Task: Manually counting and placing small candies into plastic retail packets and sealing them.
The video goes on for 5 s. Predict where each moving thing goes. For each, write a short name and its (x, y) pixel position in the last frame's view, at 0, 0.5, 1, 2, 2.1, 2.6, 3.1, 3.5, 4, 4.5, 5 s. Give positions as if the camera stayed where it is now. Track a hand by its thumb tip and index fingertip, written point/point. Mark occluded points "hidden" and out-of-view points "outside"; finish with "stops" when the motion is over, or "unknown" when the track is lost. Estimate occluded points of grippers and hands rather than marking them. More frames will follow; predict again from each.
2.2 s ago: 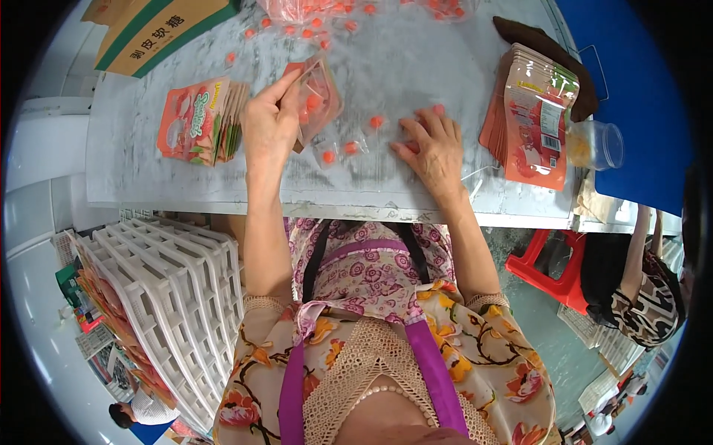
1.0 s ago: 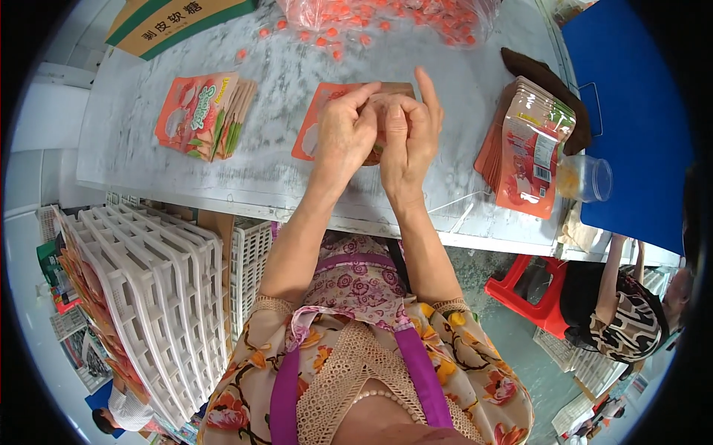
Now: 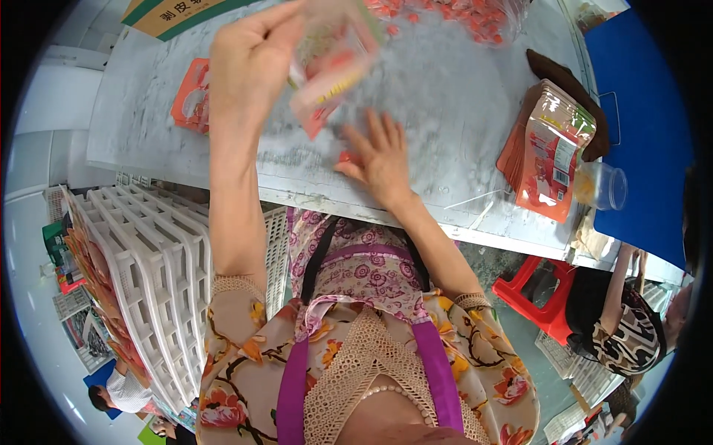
red candy pouch: (332, 65) (355, 92) (357, 84) (377, 119) (371, 125) (362, 142) (359, 152) (350, 149) (253, 197) (148, 408) hidden
few wrapped red candies: (348, 158) (472, 45) hidden hidden hidden hidden hidden hidden hidden hidden hidden
left hand: (309, 31)/(313, 20) (332, 64)/(345, 47) (325, 61)/(337, 36) (340, 117)/(345, 110) (348, 126)/(352, 113) (353, 128)/(355, 114) (354, 139)/(353, 127) (348, 142)/(344, 135) (228, 219)/(224, 204) (136, 420)/(130, 415) (78, 337)/(70, 331)
right hand: (344, 161)/(355, 126) (457, 46)/(462, 30) (410, 79)/(421, 41) (422, 110)/(436, 115) (416, 110)/(429, 113) (388, 133)/(397, 111) (382, 134)/(390, 122) (365, 140)/(388, 123) (293, 187)/(304, 144) (207, 330)/(199, 299) outside

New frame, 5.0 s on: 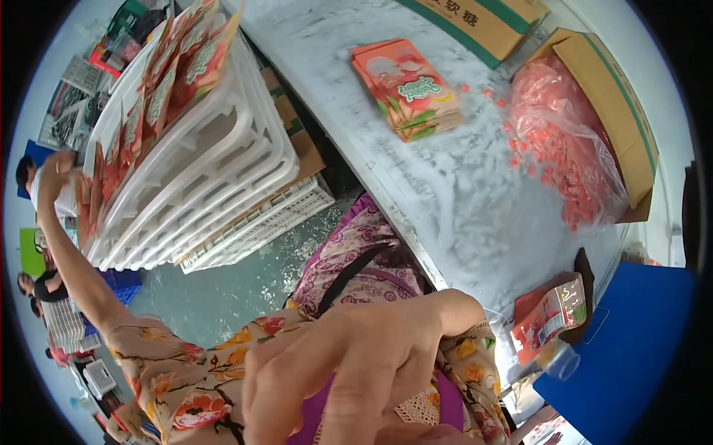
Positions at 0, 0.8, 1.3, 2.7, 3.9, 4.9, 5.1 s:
bunch of wrapped red candies: hidden (543, 159) (522, 180) (491, 271) (486, 281) (513, 275) (516, 274)
left hand: (80, 101)/(80, 86) (410, 121)/(411, 110) (410, 122)/(413, 110) (481, 246)/(493, 242) (496, 215)/(506, 203) (473, 232)/(492, 218) (473, 238)/(489, 222)
right hand: outside (541, 161)/(545, 150) (529, 176)/(539, 173) (526, 285)/(524, 274) (526, 256)/(528, 243) (513, 260)/(517, 239) (516, 256)/(515, 237)

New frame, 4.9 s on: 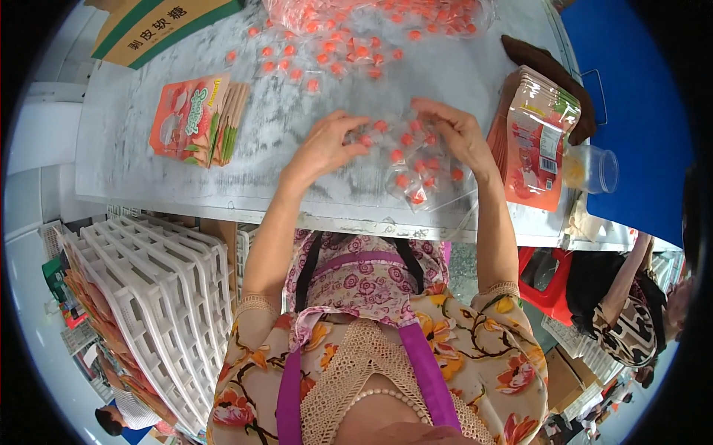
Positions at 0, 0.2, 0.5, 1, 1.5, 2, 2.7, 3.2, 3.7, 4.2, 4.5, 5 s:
red candy pouch: (189, 117) (189, 117) (189, 117) (189, 117) (189, 117) (189, 117) (181, 119) (195, 108) (185, 108) (153, 137) (171, 145) (219, 114)
bunch of wrapped red candies: (419, 169) (414, 170) (388, 181) stops
handful of wrapped red candies: hidden hidden (347, 59) (319, 70) (317, 97) (319, 114) (322, 157) (300, 167) (300, 167) (346, 151) hidden hidden
left hand: (365, 151)/(370, 118) (371, 155)/(373, 124) (322, 98)/(317, 74) (277, 70)/(289, 55) (275, 86)/(287, 70) (292, 114)/(304, 101) (207, 118)/(205, 121) (231, 129)/(216, 139) (206, 112)/(202, 111) (138, 142)/(138, 128) (161, 147)/(158, 133) (212, 127)/(207, 107)
right hand: (435, 128)/(414, 108) (433, 123)/(412, 108) (404, 111)/(386, 96) (352, 71)/(331, 54) (346, 80)/(319, 72) (343, 93)/(318, 90) (342, 129)/(320, 123) (251, 124)/(234, 118) (224, 112)/(213, 110) (276, 173)/(269, 150) (318, 169)/(321, 156) (347, 151)/(342, 139)

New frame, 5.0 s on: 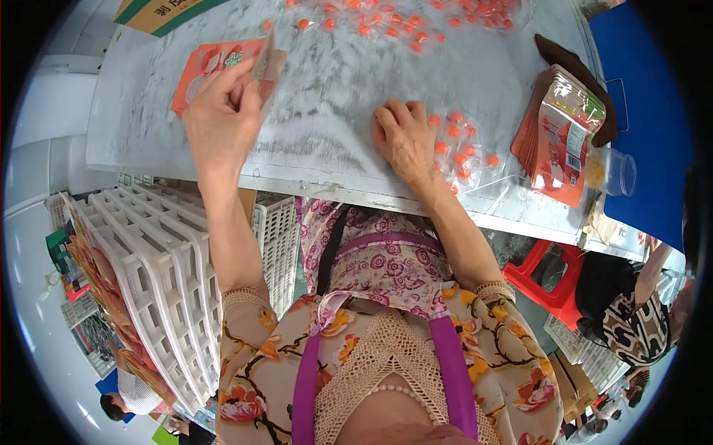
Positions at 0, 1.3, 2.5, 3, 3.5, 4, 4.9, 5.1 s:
red candy pouch: (263, 69) (342, 105) (383, 101) (371, 111) (358, 106) (396, 77) (419, 89) (429, 94)
bunch of wrapped red candies: (460, 150) (460, 150) (477, 113) (435, 89) hidden hidden hidden hidden
left hand: (251, 84)/(248, 64) (372, 78)/(374, 66) (383, 77)/(384, 64) (395, 87)/(399, 78) (387, 75)/(395, 56) (370, 49)/(377, 31) (380, 57)/(383, 37) (410, 59)/(416, 40)
right hand: (382, 126)/(378, 114) (413, 85)/(403, 61) (461, 103)/(465, 102) (420, 74)/(427, 61) (412, 86)/(408, 80) (447, 103)/(456, 71) (496, 146)/(502, 138) (527, 61)/(520, 43)

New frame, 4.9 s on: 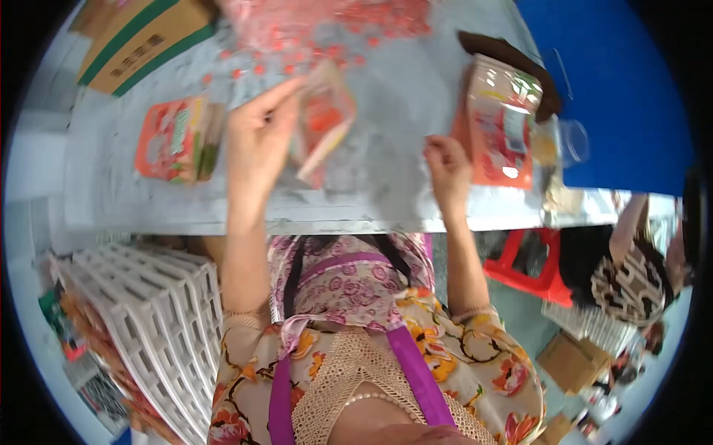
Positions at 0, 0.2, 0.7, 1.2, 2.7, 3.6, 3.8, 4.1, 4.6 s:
red candy pouch: (321, 120) (331, 121) (306, 105) (336, 114) (268, 168) (297, 162) (297, 171) (313, 180) (298, 178)
left hand: (283, 101)/(286, 80) (309, 95)/(315, 75) (286, 91)/(282, 64) (304, 107)/(310, 106) (267, 162)/(266, 148) (256, 160)/(260, 154) (256, 154)/(258, 146) (278, 154)/(277, 149) (255, 145)/(251, 129)
right hand: (426, 150)/(431, 141) (405, 63)/(399, 48) (335, 131)/(347, 101) (359, 122)/(360, 120) (308, 150)/(290, 126) (287, 186)/(283, 182) (284, 183)/(270, 176) (308, 187)/(289, 169) (276, 176)/(268, 155)

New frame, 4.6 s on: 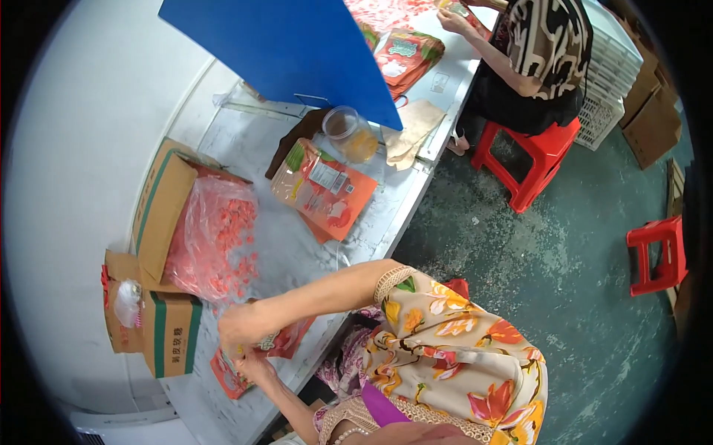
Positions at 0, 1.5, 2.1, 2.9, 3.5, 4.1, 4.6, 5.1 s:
red candy pouch: (278, 336) (289, 359) (297, 421) hidden hidden hidden hidden hidden
cluster of wrapped red candies: hidden hidden hidden hidden (247, 271) (296, 297) (304, 303) (308, 295)
left hand: (246, 340)/(239, 335) (252, 364)/(245, 358) (277, 428)/(278, 426) outside outside (287, 316)/(277, 306) (307, 314)/(285, 301) (286, 308)/(279, 301)
right hand: (262, 344)/(252, 339) (271, 357)/(253, 342) (288, 395)/(279, 382) (300, 378)/(294, 377) (253, 277)/(248, 268) (290, 267)/(287, 262) (308, 296)/(291, 285) (309, 302)/(295, 288)

